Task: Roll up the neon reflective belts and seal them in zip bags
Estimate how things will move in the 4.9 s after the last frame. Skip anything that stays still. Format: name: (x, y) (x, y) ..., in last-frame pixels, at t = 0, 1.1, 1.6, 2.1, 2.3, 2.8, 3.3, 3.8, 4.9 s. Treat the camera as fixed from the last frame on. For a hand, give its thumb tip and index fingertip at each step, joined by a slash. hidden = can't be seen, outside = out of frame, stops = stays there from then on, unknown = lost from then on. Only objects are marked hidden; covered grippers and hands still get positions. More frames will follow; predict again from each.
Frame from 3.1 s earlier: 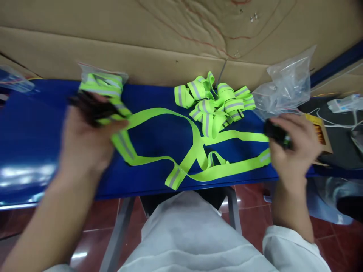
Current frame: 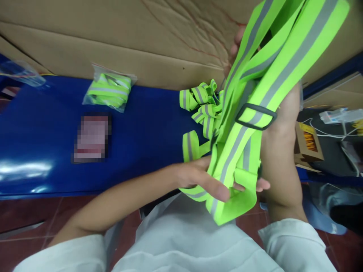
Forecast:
neon reflective belt with black buckle: (250, 113) (203, 149) (205, 157) (203, 162) (203, 158) (206, 146) (200, 144) (196, 145) (200, 145)
left hand: (226, 196)/(261, 182) (157, 153)/(162, 143) (174, 111)/(155, 118) (183, 125)/(180, 112) (203, 211)/(222, 194) (210, 179)/(215, 167) (236, 181)/(244, 154) (227, 155)/(231, 154) (214, 162)/(221, 162)
right hand: (265, 48)/(246, 27) (269, 159)/(275, 163) (267, 163)/(270, 164) (268, 162)/(271, 163) (268, 162)/(271, 161) (278, 161)/(277, 161) (275, 162)/(271, 161) (269, 161)/(268, 160) (270, 162)/(291, 155)

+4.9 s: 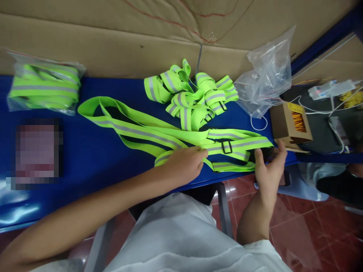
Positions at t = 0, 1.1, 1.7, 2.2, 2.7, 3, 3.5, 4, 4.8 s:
neon reflective belt with black buckle: (180, 141) (174, 135) (176, 141) (176, 140) (173, 140) (170, 138) (172, 143) (172, 141) (176, 149)
left hand: (198, 159)/(206, 157) (187, 159)/(189, 147) (236, 173)/(238, 144) (222, 171)/(218, 141) (212, 166)/(210, 140) (202, 156)/(209, 141) (232, 171)/(233, 141) (213, 170)/(219, 151) (141, 169)/(143, 149)
right hand: (258, 150)/(279, 140) (222, 159)/(219, 149) (255, 153)/(255, 147) (260, 151)/(260, 145) (256, 147)/(256, 140) (254, 147)/(255, 138) (252, 147)/(253, 138) (254, 150)/(269, 136) (211, 172)/(209, 156)

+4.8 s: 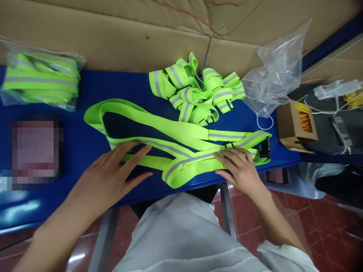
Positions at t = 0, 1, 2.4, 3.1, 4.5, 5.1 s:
neon reflective belt with black buckle: (181, 147) (185, 139) (187, 139) (190, 140) (182, 140) (179, 137)
left hand: (147, 168)/(149, 147) (127, 128)/(136, 116) (143, 140)/(149, 114) (183, 150)/(186, 138) (179, 145)/(182, 128) (179, 145)/(189, 140)
right hand: (217, 171)/(215, 155) (227, 153)/(224, 140) (210, 158)/(213, 137) (211, 158)/(214, 140) (183, 141)/(188, 135) (246, 150)/(256, 138)

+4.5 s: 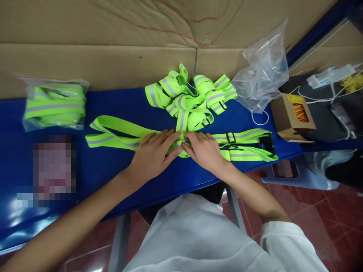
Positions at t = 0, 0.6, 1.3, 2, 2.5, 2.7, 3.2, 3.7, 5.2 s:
neon reflective belt with black buckle: (181, 144) (177, 142) (176, 142) (173, 143) (169, 146) (168, 145) (166, 144) (164, 145) (158, 144)
left hand: (178, 149)/(180, 133) (179, 149)/(187, 144) (225, 153)/(226, 149) (236, 160)/(225, 163) (226, 160)/(235, 147) (226, 156)/(230, 139) (219, 158)/(220, 140) (232, 148)/(229, 135) (232, 162)/(237, 144)
right hand: (182, 145)/(186, 139) (242, 146)/(250, 134) (264, 145)/(266, 135) (270, 142)/(266, 136) (263, 143)/(265, 132) (260, 143)/(265, 129) (256, 145)/(260, 131) (260, 145)/(263, 132) (245, 142)/(251, 132)

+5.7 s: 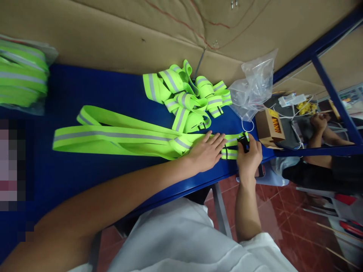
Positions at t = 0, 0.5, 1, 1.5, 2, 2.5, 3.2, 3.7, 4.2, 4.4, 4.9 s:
neon reflective belt with black buckle: (159, 141) (153, 140) (171, 139) (164, 142) (165, 141) (186, 141) (180, 142) (180, 143) (200, 144) (197, 145) (209, 148)
left hand: (223, 155)/(226, 140) (224, 156)/(222, 135) (220, 155)/(219, 135) (220, 154)/(218, 134) (219, 154)/(215, 137) (218, 153)/(216, 136) (215, 156)/(212, 133) (216, 159)/(212, 135) (214, 159)/(214, 137) (212, 159)/(213, 136) (204, 159)/(208, 140)
right hand: (240, 143)/(246, 134) (230, 143)/(237, 139) (240, 141)/(248, 136) (233, 141)/(228, 136) (221, 137)/(230, 130) (234, 136)/(244, 132) (220, 139)/(226, 136) (217, 140)/(224, 131) (228, 142)/(227, 126) (220, 142)/(223, 127) (220, 139)/(225, 132)

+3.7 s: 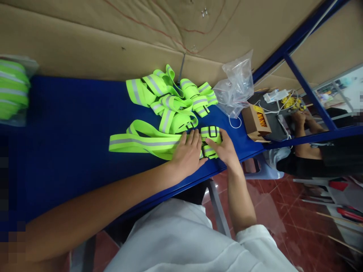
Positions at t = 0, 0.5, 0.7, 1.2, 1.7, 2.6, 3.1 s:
neon reflective belt with black buckle: (170, 144) (190, 144) (187, 145) (198, 147) (196, 147) (197, 143) (204, 144)
left hand: (207, 156)/(201, 134) (205, 157)/(203, 135) (203, 156)/(202, 135) (195, 157)/(197, 139) (170, 155)/(187, 146) (162, 146)/(166, 148) (173, 150)/(186, 141)
right hand: (206, 138)/(213, 129) (216, 139)/(214, 124) (208, 139)/(211, 125) (208, 137)/(213, 130) (206, 136)/(213, 128) (206, 135)/(210, 126) (211, 134)/(218, 126)

